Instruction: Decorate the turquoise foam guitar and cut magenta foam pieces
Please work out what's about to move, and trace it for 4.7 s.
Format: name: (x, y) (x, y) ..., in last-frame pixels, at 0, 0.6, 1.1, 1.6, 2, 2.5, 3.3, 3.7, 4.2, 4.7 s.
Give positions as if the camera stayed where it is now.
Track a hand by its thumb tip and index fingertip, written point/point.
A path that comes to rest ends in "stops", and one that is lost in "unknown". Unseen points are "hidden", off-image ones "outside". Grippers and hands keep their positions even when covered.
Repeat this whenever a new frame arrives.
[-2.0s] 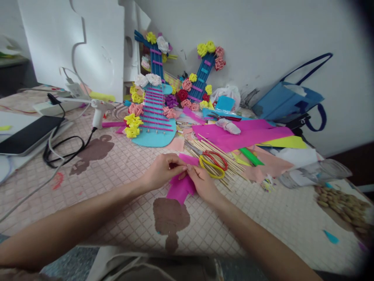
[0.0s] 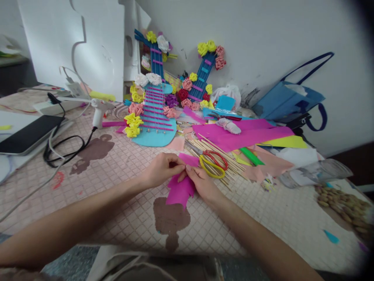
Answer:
folded magenta sheet: (180, 189) (180, 189) (181, 191) (181, 192) (182, 190) (195, 173) (183, 171) (179, 175) stops
left hand: (186, 167)/(184, 175) (184, 168)/(183, 177) (185, 166)/(186, 171) (183, 167)/(183, 173) (183, 162)/(184, 165) (167, 150)/(168, 159) (186, 159)/(183, 159) (185, 158)/(180, 161) (189, 166)/(185, 157) (188, 166)/(185, 154)
right hand: (187, 165)/(178, 180) (187, 165)/(179, 181) (187, 164)/(183, 181) (186, 165)/(182, 182) (187, 165)/(183, 181) (204, 156)/(197, 163) unknown

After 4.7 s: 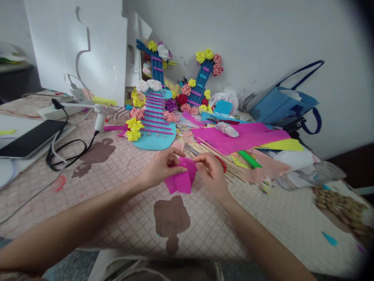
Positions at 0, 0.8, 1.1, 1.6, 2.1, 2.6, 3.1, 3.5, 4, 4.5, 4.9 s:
folded magenta sheet: (178, 180) (178, 182) (176, 182) (177, 183) (176, 183) (176, 184) (166, 179) (161, 174) (160, 181) (159, 179) (160, 170)
magenta square piece: (188, 168) (188, 168) (188, 168) (188, 168) (188, 168) (188, 168) (188, 168) (188, 168) (185, 171) (203, 136) (182, 149)
left hand: (188, 169)/(185, 158) (184, 172)/(186, 158) (186, 171)/(185, 156) (182, 171)/(187, 159) (183, 171)/(185, 158) (182, 170)/(184, 158) (181, 168)/(180, 157) (176, 161)/(176, 155) (174, 170)/(177, 164) (173, 169)/(176, 164) (175, 167)/(177, 163)
right hand: (196, 163)/(195, 168) (193, 170)/(189, 174) (195, 166)/(196, 174) (190, 173)/(186, 178) (190, 173)/(188, 177) (190, 174)/(187, 178) (201, 160)/(196, 163) (201, 154)/(202, 162) (193, 160)/(188, 154) (206, 139)/(199, 128) (189, 150)/(185, 141)

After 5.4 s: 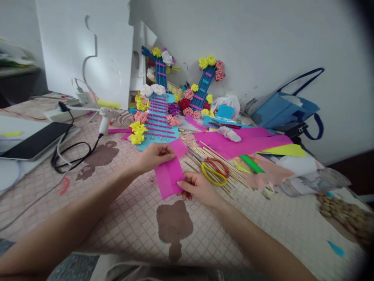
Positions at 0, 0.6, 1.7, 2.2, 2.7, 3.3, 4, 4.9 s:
red and yellow scissors: (209, 167) (209, 167) (209, 167) (209, 167) (209, 167) (211, 166) (220, 150) (196, 183)
folded magenta sheet: (170, 177) (182, 173) (179, 167) (179, 163) (182, 171) (180, 169) (177, 164) (174, 153)
left hand: (178, 158)/(174, 158) (181, 152)/(182, 159) (186, 166)/(182, 165) (185, 163)/(182, 161) unknown
right hand: (176, 182)/(180, 188) (185, 170)/(186, 175) (188, 171)/(190, 175) (193, 173)/(194, 178) (191, 168)/(194, 174) (208, 166)/(212, 163) (216, 162)/(212, 160) (210, 183)/(182, 193)

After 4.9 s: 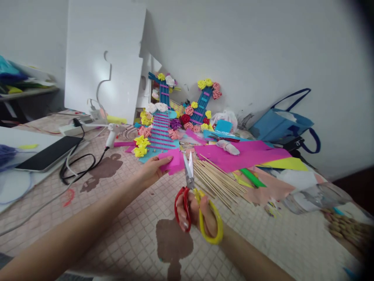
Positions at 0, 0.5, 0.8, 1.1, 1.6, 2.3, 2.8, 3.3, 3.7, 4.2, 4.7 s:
red and yellow scissors: (193, 194) (185, 200) (185, 198) (187, 197) (191, 196) (191, 196) (192, 196) (193, 195) stops
folded magenta sheet: (175, 166) (173, 161) (173, 161) (172, 162) (172, 159) (171, 158) (172, 158) (173, 159) (172, 157) (175, 160) (175, 161)
right hand: (208, 196)/(182, 206) (199, 200)/(177, 217) (198, 200)/(177, 217) (202, 197)/(178, 213) (204, 196)/(181, 212) (202, 196)/(183, 212) (205, 196)/(182, 213) (206, 194)/(183, 212) (204, 195)/(184, 213) (207, 191)/(184, 210) (207, 190)/(186, 212)

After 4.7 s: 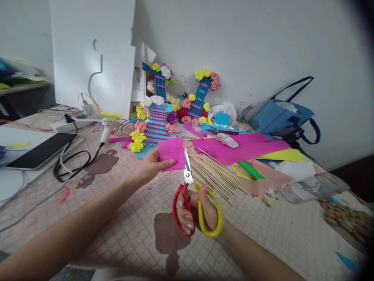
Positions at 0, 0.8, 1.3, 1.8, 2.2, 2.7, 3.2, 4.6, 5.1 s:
red and yellow scissors: (191, 187) (192, 186) (192, 186) (190, 186) (190, 186) (192, 186) (192, 185) (218, 162) (199, 130)
folded magenta sheet: (172, 155) (173, 156) (174, 158) (172, 160) (171, 160) (173, 163) (174, 163) (177, 183) (173, 184)
small magenta offcut strip: hidden hidden hidden hidden hidden hidden hidden (198, 175) (193, 144)
left hand: (176, 162)/(175, 151) (177, 165)/(177, 153) (176, 165)/(177, 154) (176, 160)/(177, 155) (176, 160)/(177, 154) (178, 163)/(178, 156) (179, 165)/(179, 158) (180, 181)/(170, 179) (174, 176)/(174, 171)
right hand: (204, 183)/(183, 205) (207, 181)/(184, 205) (206, 182)/(184, 204) (204, 184)/(182, 205) (204, 186)/(184, 205) (205, 185)/(182, 203) (206, 185)/(185, 203) (204, 168)/(210, 167) (199, 138)/(199, 135)

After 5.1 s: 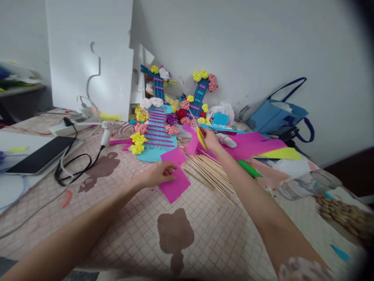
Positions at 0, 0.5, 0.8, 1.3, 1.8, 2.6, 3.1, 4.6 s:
red and yellow scissors: (199, 131) (193, 146) (186, 152) (197, 152) (204, 164) (203, 167) stops
magenta square piece: (174, 158) (174, 159) (173, 159) (177, 161) (178, 162) (178, 182) (177, 183) (181, 180)
left hand: (175, 177)/(175, 172) (165, 161)/(167, 162) (164, 160)/(165, 161) (169, 162)/(169, 157) (171, 167)/(171, 168) (174, 180)/(168, 172) (174, 182)/(170, 179) (183, 184)/(189, 167)
right hand: (199, 138)/(199, 136) (187, 153)/(191, 149) (182, 155)/(186, 152) (190, 161)/(194, 156) (196, 174)/(201, 170) (195, 177)/(200, 172) (193, 177)/(198, 173) (192, 175)/(196, 173)

